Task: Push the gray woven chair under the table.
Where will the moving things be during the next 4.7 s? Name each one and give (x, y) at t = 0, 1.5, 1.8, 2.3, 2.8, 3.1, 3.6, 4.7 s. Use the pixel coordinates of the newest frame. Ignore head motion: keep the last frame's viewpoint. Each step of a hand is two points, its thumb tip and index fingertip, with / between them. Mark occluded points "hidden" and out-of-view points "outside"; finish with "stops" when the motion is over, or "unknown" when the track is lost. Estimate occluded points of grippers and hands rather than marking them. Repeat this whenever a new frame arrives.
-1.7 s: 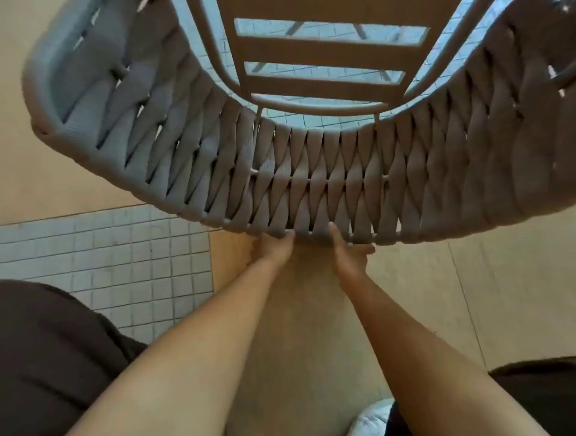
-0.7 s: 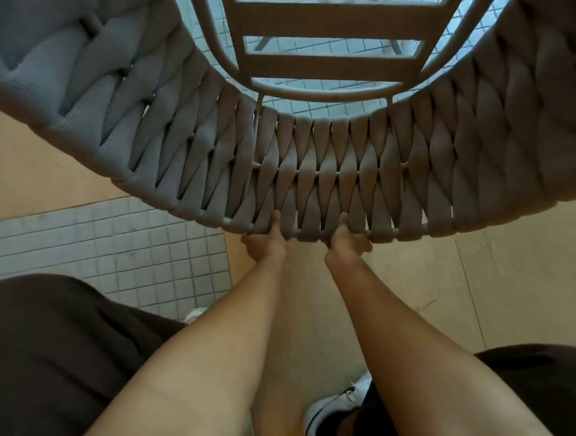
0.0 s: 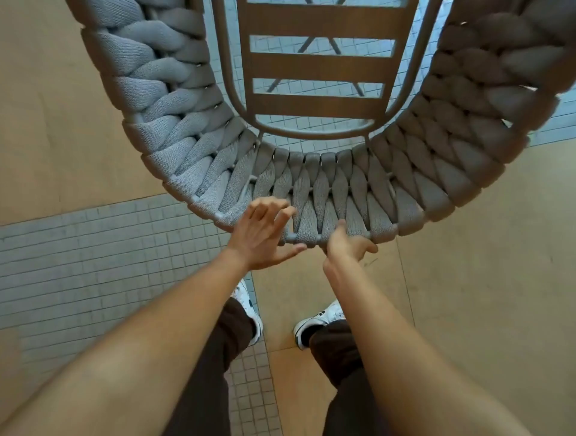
gray woven chair with slatted seat: (318, 103) outside outside outside outside outside outside outside
left hand: (303, 245)/(290, 208) (224, 54)/(233, 48) (242, 9)/(254, 9) outside outside outside outside outside
right hand: (342, 222)/(359, 240) (266, 68)/(296, 75) (284, 27)/(311, 37) outside outside outside outside outside

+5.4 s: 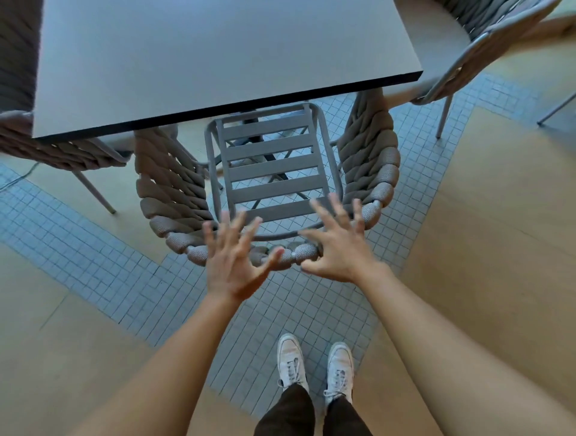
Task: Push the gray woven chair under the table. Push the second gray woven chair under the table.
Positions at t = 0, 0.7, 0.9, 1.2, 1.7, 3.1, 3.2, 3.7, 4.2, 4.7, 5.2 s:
gray woven chair with slatted seat: (275, 187) (277, 192) (275, 193) (273, 194) (365, 118) stops
left hand: (278, 247)/(256, 217) (244, 257)/(218, 253) (244, 258)/(220, 255) (237, 255)/(210, 258) (264, 271)/(249, 253) outside outside outside outside outside outside
right hand: (301, 261)/(300, 228) (336, 234)/(371, 225) (336, 235)/(367, 230) (329, 238)/(360, 235) (313, 274)/(348, 222) outside outside outside outside outside outside

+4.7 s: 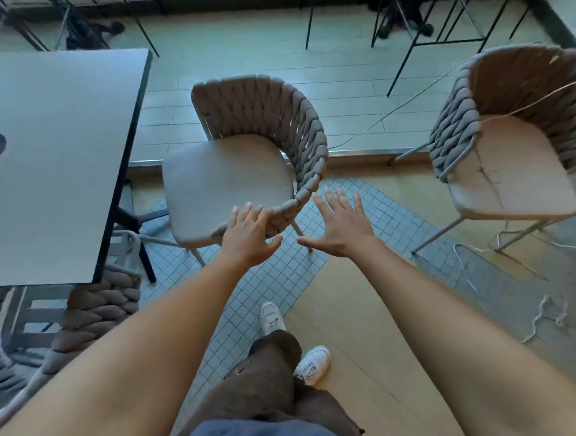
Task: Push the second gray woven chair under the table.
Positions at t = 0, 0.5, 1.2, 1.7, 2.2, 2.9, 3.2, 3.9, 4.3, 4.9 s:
gray woven chair with cushion: (248, 166) (248, 166) (249, 166) (242, 164) (227, 169) (224, 175) (214, 178) (218, 186) (218, 196) (216, 203)
left hand: (281, 235)/(270, 209) (293, 209)/(279, 188) (306, 207)/(294, 196) (292, 200)/(285, 192) (266, 217)/(263, 206) (290, 197)/(279, 197) (280, 202)/(269, 198) (290, 174)/(276, 173) (290, 186)/(277, 181) (285, 190)/(272, 184)
right hand: (297, 236)/(317, 189) (301, 199)/(308, 161) (321, 187)/(303, 177) (307, 180)/(305, 175) (284, 198)/(288, 184) (295, 174)/(292, 164) (285, 181)/(281, 171) (287, 147)/(281, 147) (293, 156)/(289, 151) (287, 160)/(285, 154)

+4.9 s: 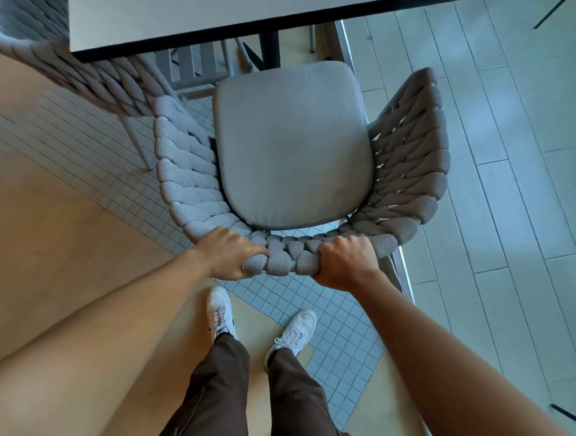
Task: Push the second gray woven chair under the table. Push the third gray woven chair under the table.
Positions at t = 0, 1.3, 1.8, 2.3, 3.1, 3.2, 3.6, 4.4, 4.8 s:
gray woven chair with cushion: (299, 166) (316, 161) (319, 169) (319, 169) (319, 169) (319, 169) (319, 169) hidden hidden
left hand: (259, 269)/(274, 246) (266, 266)/(270, 236) (97, 192)/(100, 154) outside outside outside outside outside outside
right hand: (314, 264)/(329, 258) (276, 269)/(302, 249) (102, 196)/(168, 160) outside outside outside outside outside outside

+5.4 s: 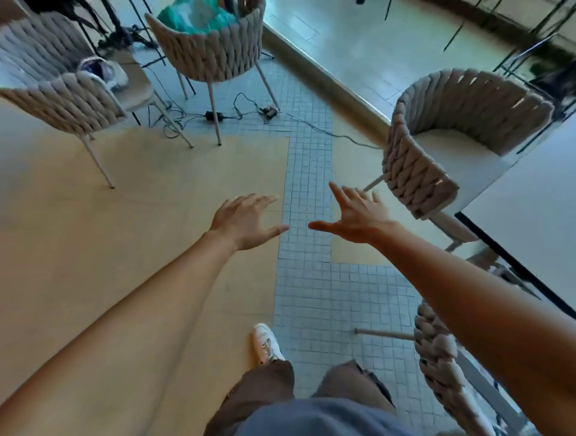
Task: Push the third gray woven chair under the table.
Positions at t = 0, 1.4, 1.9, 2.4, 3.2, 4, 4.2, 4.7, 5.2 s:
gray woven chair with cushion: (455, 148) (455, 148) (455, 148) (453, 126) (464, 137) (470, 135) (471, 133) (475, 136) (477, 138)
left hand: (287, 225)/(273, 196) (402, 87)/(406, 78) (392, 98)/(409, 97) (393, 111)/(411, 116) (405, 118)/(409, 123) (420, 96)/(431, 102) (423, 97)/(431, 103) (430, 98)/(434, 103) (431, 100)/(436, 107)
right hand: (311, 223)/(333, 179) (405, 100)/(433, 98) (388, 101)/(418, 110) (393, 113)/(403, 123) (399, 128)/(407, 138) (405, 109)/(417, 120) (410, 100)/(420, 112) (417, 104)/(419, 114) (423, 102)/(424, 116)

